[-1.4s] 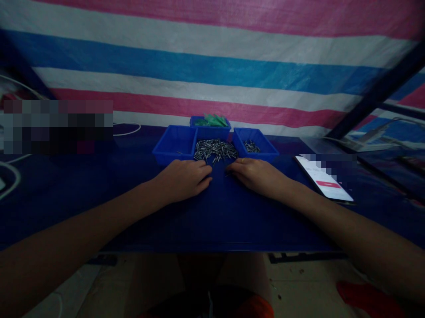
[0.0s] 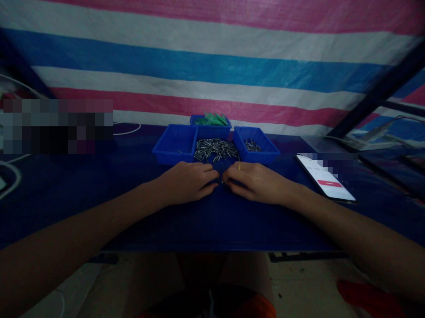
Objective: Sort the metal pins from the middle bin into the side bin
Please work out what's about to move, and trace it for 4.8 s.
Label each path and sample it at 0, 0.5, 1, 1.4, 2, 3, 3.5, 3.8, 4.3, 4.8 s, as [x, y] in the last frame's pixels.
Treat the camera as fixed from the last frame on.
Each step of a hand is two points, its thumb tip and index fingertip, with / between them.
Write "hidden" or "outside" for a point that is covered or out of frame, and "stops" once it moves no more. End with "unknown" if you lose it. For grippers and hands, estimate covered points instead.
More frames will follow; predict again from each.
right hand: [230, 185]/[226, 185] [226, 182]/[227, 180] [228, 182]/[228, 183] [230, 180]/[230, 181] [228, 176]/[226, 176] stops

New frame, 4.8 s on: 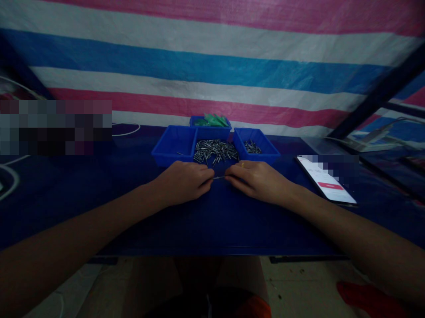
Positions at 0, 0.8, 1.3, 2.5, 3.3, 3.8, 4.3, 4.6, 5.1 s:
left hand: [209, 182]/[206, 183] [209, 180]/[205, 181] [211, 178]/[207, 179] [212, 176]/[205, 179] [210, 180]/[207, 178] [212, 183]/[215, 176] [214, 182]/[218, 171] stops
right hand: [228, 179]/[227, 179] [227, 180]/[226, 180] [229, 179]/[229, 180] [226, 178]/[225, 170] [243, 153]/[246, 149] [231, 173]/[227, 159] [227, 181]/[221, 168] stops

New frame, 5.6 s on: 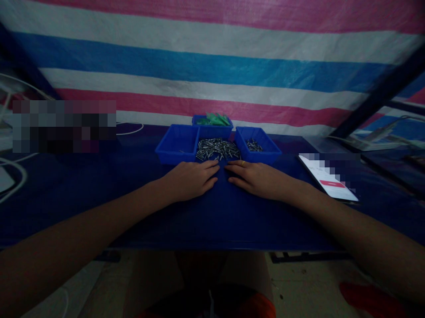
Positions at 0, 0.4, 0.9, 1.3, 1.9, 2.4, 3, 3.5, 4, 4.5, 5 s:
small silver metal pin: hidden hidden [223, 172] [224, 173] [223, 174] [225, 181] [223, 180] [223, 179] [223, 180] [222, 180] [221, 176]
left hand: [216, 179]/[219, 169] [216, 181]/[220, 175] [219, 187]/[221, 183] [218, 186]/[222, 182] [217, 185]/[218, 183] [218, 188]/[218, 187] [217, 183]/[215, 182] [221, 184]/[218, 180] [222, 184]/[219, 182] [220, 182]/[221, 178] [217, 179]/[214, 178]
right hand: [230, 180]/[223, 168] [230, 179]/[223, 168] [230, 180]/[224, 168] [230, 180]/[224, 169] [230, 180]/[224, 169] [229, 182]/[226, 180] [230, 182]/[229, 183] stops

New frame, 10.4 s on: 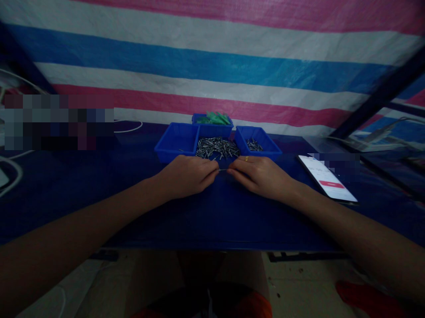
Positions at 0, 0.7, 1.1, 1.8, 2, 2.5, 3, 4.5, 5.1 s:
left hand: [215, 172]/[211, 175] [213, 171]/[208, 173] [214, 172]/[209, 173] [217, 172]/[209, 174] [217, 172]/[208, 174] [217, 172]/[207, 175] [217, 171]/[208, 173] [220, 181]/[213, 179] [221, 181]/[214, 178]
right hand: [230, 173]/[230, 175] [229, 175]/[229, 175] [229, 176]/[231, 177] [229, 177]/[233, 179] [228, 176]/[233, 179] [228, 176]/[232, 179] [229, 176]/[233, 179] [227, 182]/[229, 182] [227, 181]/[229, 182]

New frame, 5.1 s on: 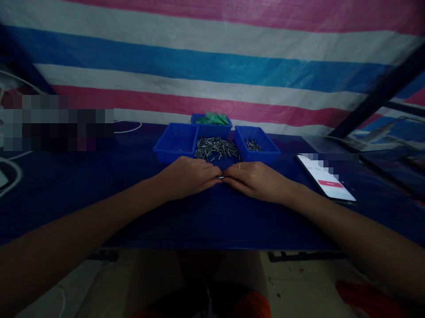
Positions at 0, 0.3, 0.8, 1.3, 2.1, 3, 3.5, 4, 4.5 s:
left hand: [220, 181]/[213, 178] [215, 178]/[210, 177] [212, 175]/[209, 176] [211, 174]/[205, 174] stops
right hand: [226, 181]/[228, 182] [228, 177]/[229, 178] [229, 175]/[227, 174] [229, 177]/[226, 175] [230, 177]/[230, 177] [227, 176]/[228, 177] [228, 176]/[226, 173] stops

